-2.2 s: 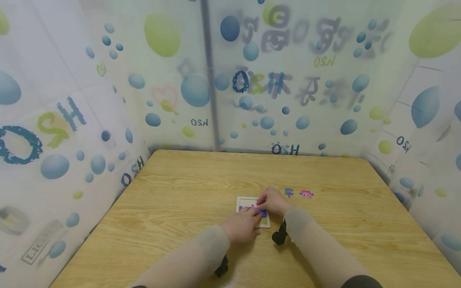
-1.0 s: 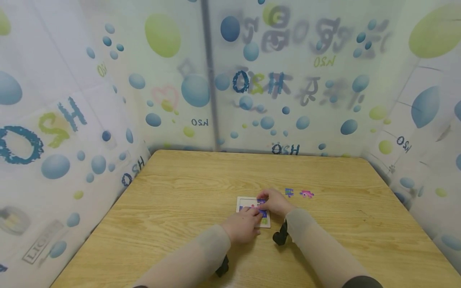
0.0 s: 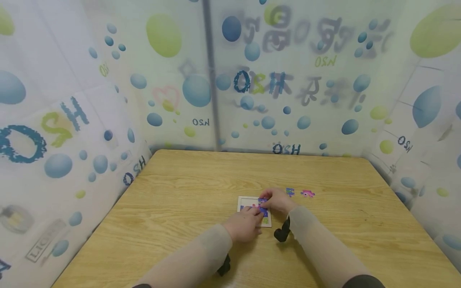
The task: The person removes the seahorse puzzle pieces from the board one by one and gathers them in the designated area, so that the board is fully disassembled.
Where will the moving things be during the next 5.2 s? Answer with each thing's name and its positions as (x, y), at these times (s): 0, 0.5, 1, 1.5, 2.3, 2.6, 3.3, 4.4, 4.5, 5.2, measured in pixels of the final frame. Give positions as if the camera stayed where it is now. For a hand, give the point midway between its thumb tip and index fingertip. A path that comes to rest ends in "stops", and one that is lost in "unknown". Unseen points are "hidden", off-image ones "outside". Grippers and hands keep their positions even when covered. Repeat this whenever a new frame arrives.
blue-purple corner puzzle piece: (263, 202) (262, 202) (263, 202) (265, 200) (299, 195) (309, 194) (324, 195) stops
right hand: (257, 203) (258, 201) (259, 201) (262, 198) (295, 195) (307, 194) (321, 194) (313, 190) (306, 189) (260, 198)

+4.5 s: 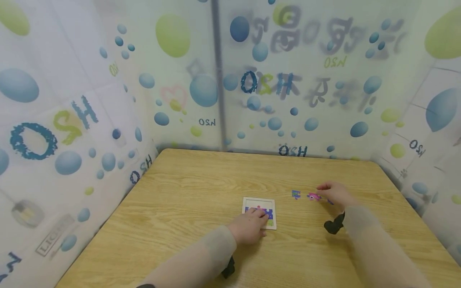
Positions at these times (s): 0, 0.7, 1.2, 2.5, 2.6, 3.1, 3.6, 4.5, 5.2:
left hand: (264, 225) (264, 225) (264, 226) (254, 232) (254, 232) (255, 232) (253, 233) (250, 234) unknown
right hand: (313, 192) (266, 200) (259, 207) (260, 207) (260, 207) (246, 205) (245, 210) stops

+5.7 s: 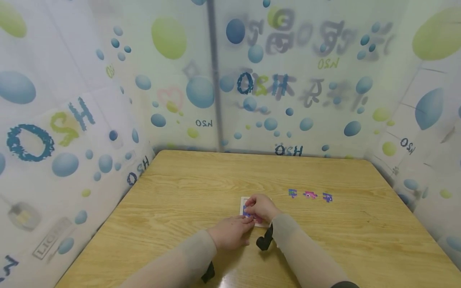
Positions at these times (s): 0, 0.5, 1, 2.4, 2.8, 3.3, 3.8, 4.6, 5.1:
purple and pale pink edge puzzle piece: (247, 210) (247, 210) (247, 209) (247, 209) (247, 209) (247, 208) (247, 208) (253, 199) (264, 199)
right hand: (241, 209) (241, 209) (241, 209) (242, 208) (242, 208) (242, 208) (243, 207) (249, 198) (260, 198)

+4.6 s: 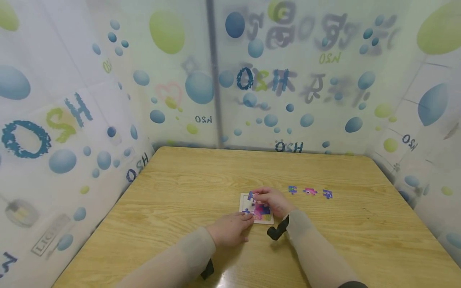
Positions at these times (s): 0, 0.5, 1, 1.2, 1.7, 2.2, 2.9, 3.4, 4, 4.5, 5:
purple and pale pink edge puzzle piece: (252, 196) (264, 197) (283, 200) (287, 202) (295, 204) stops
right hand: (248, 195) (260, 195) (278, 198) (282, 200) (290, 203) (292, 203) (278, 196) (258, 199) (251, 205) stops

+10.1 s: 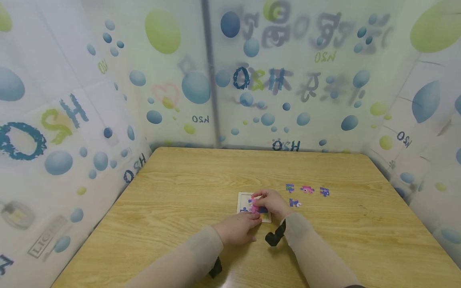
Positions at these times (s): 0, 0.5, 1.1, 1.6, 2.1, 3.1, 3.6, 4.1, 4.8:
pink seahorse body puzzle piece: (254, 204) (255, 202) (259, 200) (274, 198) (292, 198) (308, 203) stops
right hand: (249, 201) (249, 199) (255, 195) (270, 193) (286, 194) (304, 199) (308, 200) (306, 200) (279, 197)

